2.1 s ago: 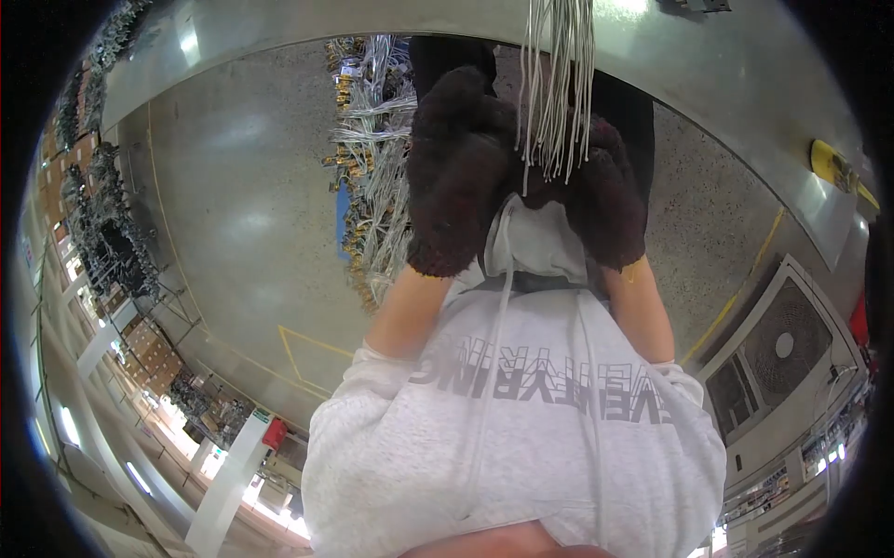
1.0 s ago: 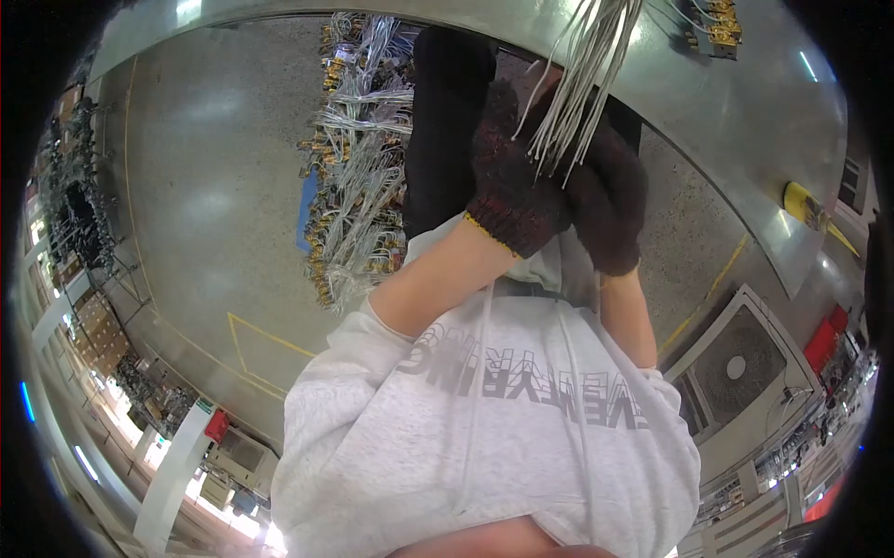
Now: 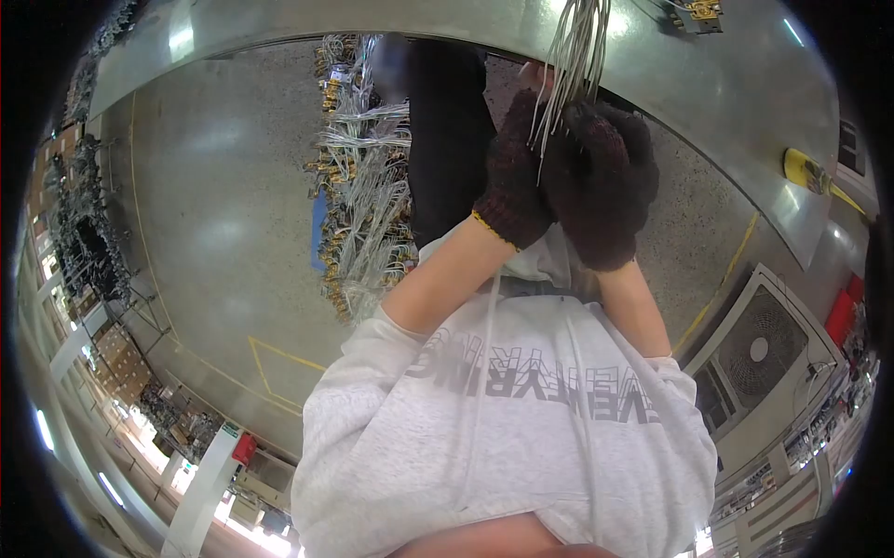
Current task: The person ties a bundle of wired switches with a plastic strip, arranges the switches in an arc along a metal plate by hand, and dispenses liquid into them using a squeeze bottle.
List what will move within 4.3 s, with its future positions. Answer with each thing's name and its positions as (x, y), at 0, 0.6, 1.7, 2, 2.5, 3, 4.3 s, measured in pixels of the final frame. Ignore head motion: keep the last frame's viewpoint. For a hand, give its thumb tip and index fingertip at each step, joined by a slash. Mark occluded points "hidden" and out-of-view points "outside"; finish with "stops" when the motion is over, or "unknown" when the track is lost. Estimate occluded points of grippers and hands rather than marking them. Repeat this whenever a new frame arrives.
bundle of wired metal switches: (581, 39) (596, 41) outside outside outside outside outside
left hand: (522, 96)/(556, 75) (523, 90)/(560, 72) (521, 67)/(514, 41) (624, 16)/(634, 34) (619, 101)/(627, 92) (627, 116)/(639, 96) (627, 84)/(638, 69)
right hand: (557, 140)/(570, 114) (587, 146)/(594, 148) (522, 131)/(523, 117) (507, 136)/(515, 115) (732, 114)/(791, 138) (721, 71)/(758, 69) outside

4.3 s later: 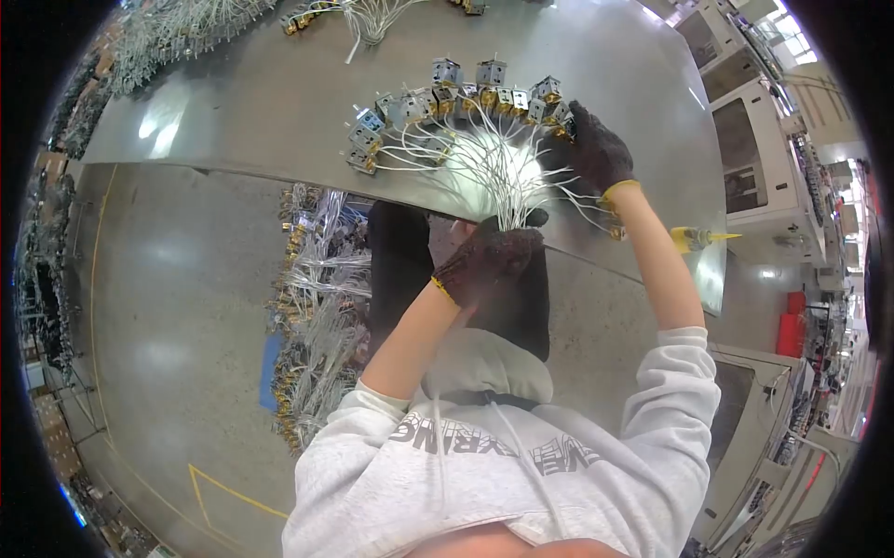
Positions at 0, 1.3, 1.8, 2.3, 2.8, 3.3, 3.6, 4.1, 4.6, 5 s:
bundle of wired metal switches: (496, 165) (498, 165) (503, 164) (488, 159) (482, 162) (481, 163) (490, 159) (480, 151) (471, 152) (472, 152)
left hand: (525, 228)/(533, 215) (537, 239)/(543, 220) (534, 242)/(540, 217) (530, 242)/(532, 218) (535, 241)/(537, 221) (534, 237)/(534, 225) (535, 227)/(537, 229) (522, 215)/(523, 200) (491, 192)/(506, 178) (518, 197)/(521, 184)
right hand: (548, 144)/(582, 106) (516, 112)/(531, 85) (486, 90)/(491, 46) (478, 102)/(454, 44) (475, 121)/(460, 88) (486, 111)/(495, 85) (485, 98)/(491, 71) (431, 91)/(422, 66) (460, 88)/(449, 56) (436, 85)/(426, 54)

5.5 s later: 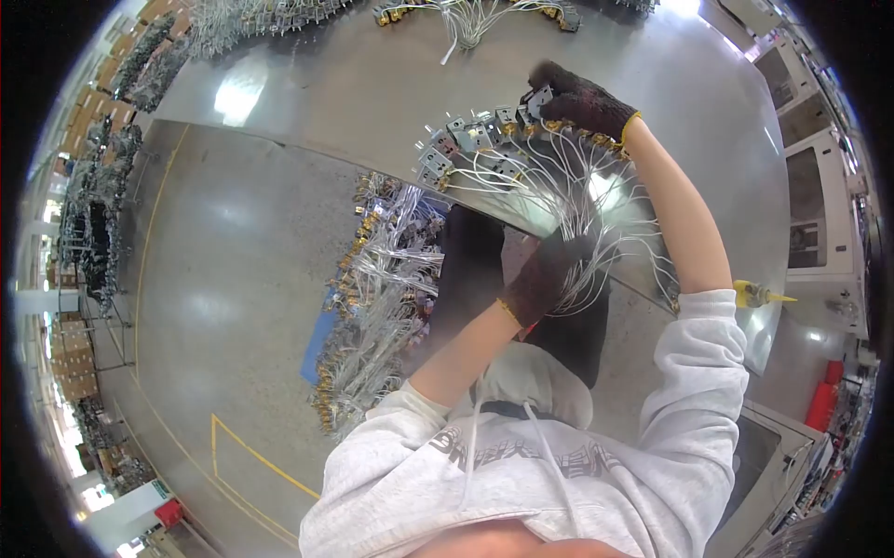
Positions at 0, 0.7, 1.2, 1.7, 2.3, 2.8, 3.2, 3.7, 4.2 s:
bundle of wired metal switches: (559, 184) (560, 185) (561, 192) (571, 199) (565, 201) (553, 198) (551, 186) (542, 176) (535, 175)
left hand: (592, 257)/(602, 235) (587, 244)/(600, 235) (587, 253)/(592, 232) (469, 122)/(440, 80) (454, 112)/(478, 101) (436, 243)/(447, 239) (567, 208)/(589, 216) (566, 208)/(584, 210) (574, 208)/(583, 218)
right hand: (538, 109)/(533, 83) (545, 124)/(541, 99) (503, 143)/(492, 125) (526, 165)/(504, 153) (510, 148)/(484, 131) (509, 129)/(474, 105) (501, 124)/(465, 117) (501, 125)/(482, 99) (465, 156)/(419, 132)

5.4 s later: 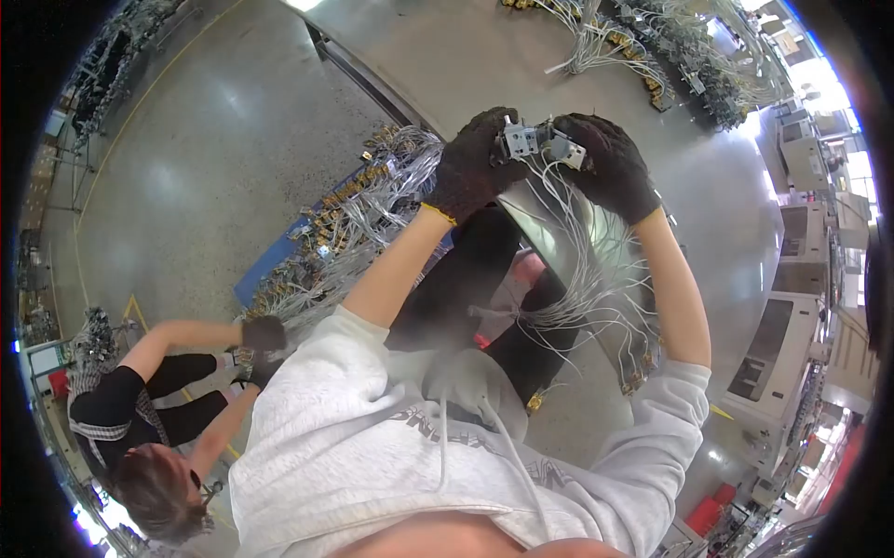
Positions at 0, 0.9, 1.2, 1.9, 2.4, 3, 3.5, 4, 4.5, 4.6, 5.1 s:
bundle of wired metal switches: (587, 230) (591, 235) (598, 239) (595, 249) (590, 248) (590, 233) (584, 232) (593, 234) (599, 238) (596, 238) (643, 267)
left hand: (527, 170)/(511, 115) (539, 154)/(532, 112) (537, 155)/(517, 113) (517, 158)/(510, 115) (513, 162)/(509, 118) (517, 159)/(515, 110) (521, 160)/(516, 115) (580, 139)/(594, 99) (586, 141)/(582, 121) (591, 142)/(586, 120) (528, 215)/(530, 193)
right hand: (567, 164)/(564, 121) (558, 141)/(548, 113) (540, 156)/(526, 95) (526, 158)/(524, 109) (537, 155)/(531, 99) (577, 142)/(573, 100) (587, 141)/(596, 102) (597, 142)/(615, 99) (590, 143)/(598, 96) (585, 144)/(594, 100) (660, 329)/(698, 304)

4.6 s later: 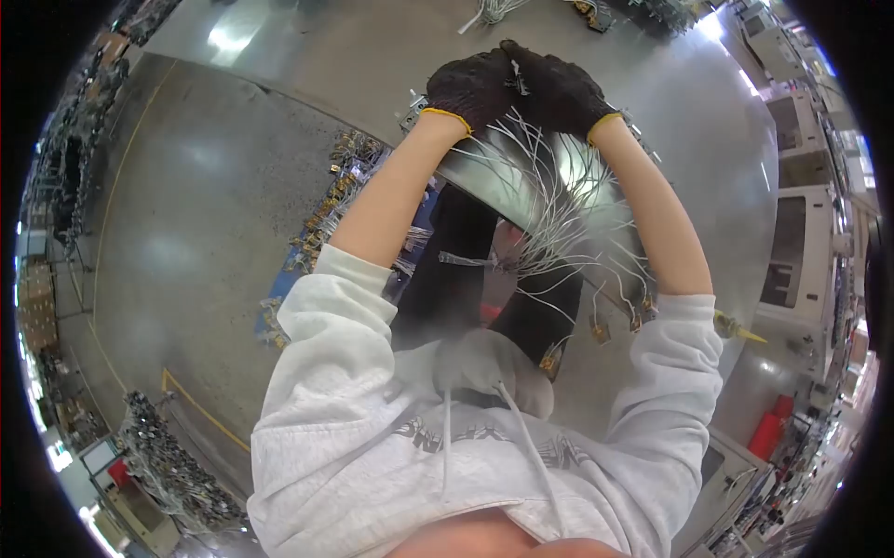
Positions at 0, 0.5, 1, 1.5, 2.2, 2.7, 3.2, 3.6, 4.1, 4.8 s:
bundle of wired metal switches: (556, 184) (601, 204) (575, 214) (611, 220) (609, 212) (605, 183) (607, 179) (613, 181) (642, 185) (629, 178)
left hand: (518, 88)/(507, 67) (466, 185)/(464, 163) (537, 262)/(541, 235) (568, 265)/(573, 236) (593, 250)/(593, 239) (611, 176)/(651, 226) (631, 195)/(622, 209) (603, 155)/(633, 203) (634, 200)/(631, 211) (633, 210)/(639, 225)
right hand: (513, 92)/(508, 44) (642, 268)/(681, 228) (593, 341)/(609, 331) (602, 331)/(628, 332) (650, 338)/(674, 334) (678, 275)/(706, 273) (537, 311)/(568, 286) (487, 293)/(488, 283) (611, 308)/(655, 318) (687, 276)/(730, 267)

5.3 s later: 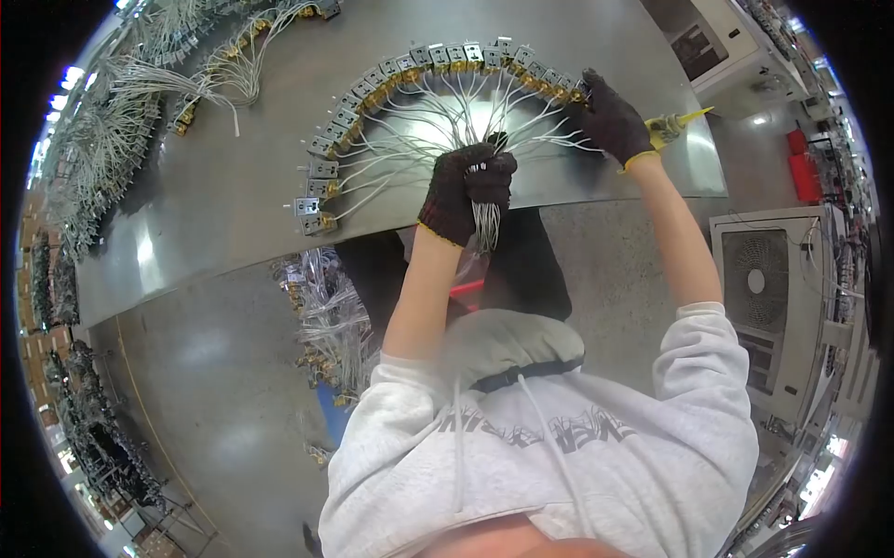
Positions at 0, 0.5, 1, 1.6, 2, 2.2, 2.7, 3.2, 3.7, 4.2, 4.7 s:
bundle of wired metal switches: (461, 123) (454, 122) (458, 125) (456, 128) (453, 129) (450, 128) (445, 132) (432, 135) (421, 142) (427, 137) (419, 147)
right hand: (572, 102)/(588, 72) (563, 114)/(592, 78) (543, 95)/(564, 59) (519, 81)/(519, 37) (488, 80)/(493, 16) (478, 80)/(471, 29) (476, 82)/(470, 28) (416, 88)/(408, 53) (411, 92)/(394, 53) (402, 85)/(378, 56) (371, 111)/(340, 85)

